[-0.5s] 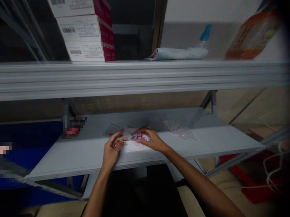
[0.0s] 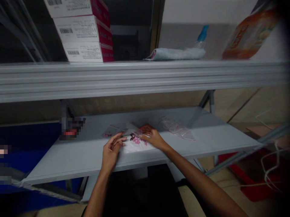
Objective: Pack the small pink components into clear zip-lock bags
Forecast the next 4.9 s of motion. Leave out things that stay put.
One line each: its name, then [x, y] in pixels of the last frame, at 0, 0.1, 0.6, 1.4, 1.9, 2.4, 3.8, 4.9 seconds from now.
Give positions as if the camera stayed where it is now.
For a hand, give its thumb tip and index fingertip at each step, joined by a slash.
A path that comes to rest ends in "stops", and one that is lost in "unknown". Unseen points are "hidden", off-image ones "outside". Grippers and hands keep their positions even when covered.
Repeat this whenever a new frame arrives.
clear zip-lock bag: [135, 131] [135, 129] [157, 119] [159, 124] stops
clear zip-lock bag: [110, 131] [110, 131] [110, 131] [110, 131] [110, 131] [112, 134] [145, 165] [139, 159]
left hand: [122, 141]/[122, 134] [122, 141]/[122, 134] [122, 141]/[123, 136] [123, 143]/[126, 139] [122, 144]/[125, 141] [111, 143]/[111, 137] [145, 167]/[147, 174] [123, 151]/[124, 147]
right hand: [140, 137]/[140, 130] [141, 136]/[141, 131] [161, 122]/[162, 119] [149, 142]/[150, 139] [153, 143]/[152, 145] [143, 136]/[142, 137] [141, 161]/[145, 174] [147, 156]/[138, 161]

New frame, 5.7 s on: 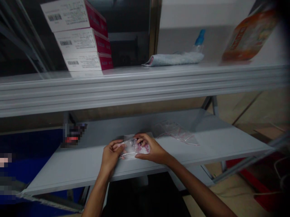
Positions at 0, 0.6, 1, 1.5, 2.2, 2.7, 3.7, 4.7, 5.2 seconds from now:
clear zip-lock bag: [130, 148] [133, 143] [134, 141] [132, 138] [133, 138] [132, 139] [132, 138] [144, 127] [170, 129]
left hand: [125, 145]/[123, 141] [128, 139]/[127, 133] [128, 133]/[128, 132] [125, 135]/[124, 130] [127, 136]/[126, 130] [134, 144]/[129, 135] [136, 145]/[132, 140] [136, 148]/[136, 143] [135, 146]/[135, 141]
right hand: [137, 157]/[136, 138] [137, 150]/[137, 137] [138, 150]/[137, 139] [138, 149]/[138, 141] [137, 148]/[137, 141] [138, 148]/[137, 142] [137, 148]/[138, 143] [145, 136]/[144, 129] [170, 133]/[170, 133]

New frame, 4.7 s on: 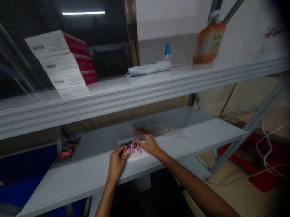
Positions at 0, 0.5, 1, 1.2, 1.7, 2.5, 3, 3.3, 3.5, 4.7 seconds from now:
clear zip-lock bag: [135, 131] [160, 129] [158, 128] [158, 128] [158, 128] [158, 128] [158, 128] [155, 129] [153, 131] [126, 172]
left hand: [130, 152]/[129, 147] [128, 151]/[128, 146] [120, 155]/[122, 154] [119, 159]/[122, 159] [118, 160]/[121, 161] [118, 160]/[121, 161] [119, 159]/[122, 159] [118, 159]/[120, 159] [116, 159]/[119, 160] [129, 172]/[124, 163]
right hand: [136, 140]/[135, 133] [160, 133]/[161, 133] [162, 136]/[160, 136] [143, 151]/[145, 153] [143, 152]/[143, 151] [154, 136]/[150, 131] [158, 137]/[155, 132] [159, 134]/[155, 131] [160, 134]/[156, 131] [133, 174]/[130, 175]

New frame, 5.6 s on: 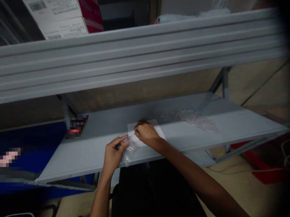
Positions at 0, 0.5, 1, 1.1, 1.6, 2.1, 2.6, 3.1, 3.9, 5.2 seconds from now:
clear zip-lock bag: [130, 151] [126, 150] [127, 152] [127, 152] [128, 154] [129, 154] [136, 155] [136, 153] [139, 157] [140, 158]
left hand: [129, 144]/[128, 137] [126, 144]/[126, 138] [127, 144]/[126, 137] [127, 144]/[126, 138] [129, 145]/[128, 141] [128, 144]/[128, 141] [136, 147]/[136, 143] [134, 143]/[133, 140] [139, 148]/[138, 144] [138, 148]/[136, 145]
right hand: [136, 133]/[136, 134] [135, 136]/[133, 137] [137, 138]/[133, 137] [135, 137]/[131, 137] [135, 140]/[131, 139] [152, 137]/[152, 137] [144, 146]/[144, 147] [155, 133]/[153, 133] [147, 142]/[143, 144] [152, 136]/[149, 135]

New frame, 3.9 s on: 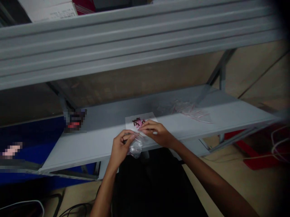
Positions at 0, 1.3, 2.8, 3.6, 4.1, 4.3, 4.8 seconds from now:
right hand: [143, 132]/[140, 133] [148, 126]/[146, 126] [145, 128]/[142, 127] [140, 136]/[139, 135] [138, 136]/[138, 139] stops

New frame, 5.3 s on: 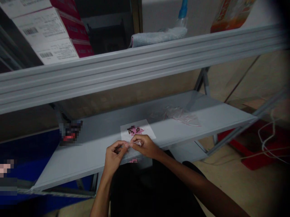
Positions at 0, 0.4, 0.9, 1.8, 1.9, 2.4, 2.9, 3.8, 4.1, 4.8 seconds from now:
clear zip-lock bag: [133, 153] [133, 154] [131, 151] [132, 153] [131, 155] [133, 154] [133, 155] [131, 154] [129, 152] [111, 133]
left hand: [130, 146]/[129, 146] [128, 146]/[128, 146] [126, 144]/[126, 144] [129, 146]/[129, 147] [130, 147]/[129, 148] [129, 147]/[129, 146] [130, 146]/[128, 147] [130, 145]/[129, 146] [126, 144]/[125, 144] [110, 138]/[107, 131]
right hand: [131, 145]/[131, 146] [132, 145]/[133, 147] [133, 142]/[134, 144] [133, 144]/[136, 149] [132, 146]/[135, 150] [133, 145]/[133, 148] [133, 145]/[132, 147] [133, 145]/[136, 150] [134, 143]/[136, 147] [165, 120]/[159, 111]

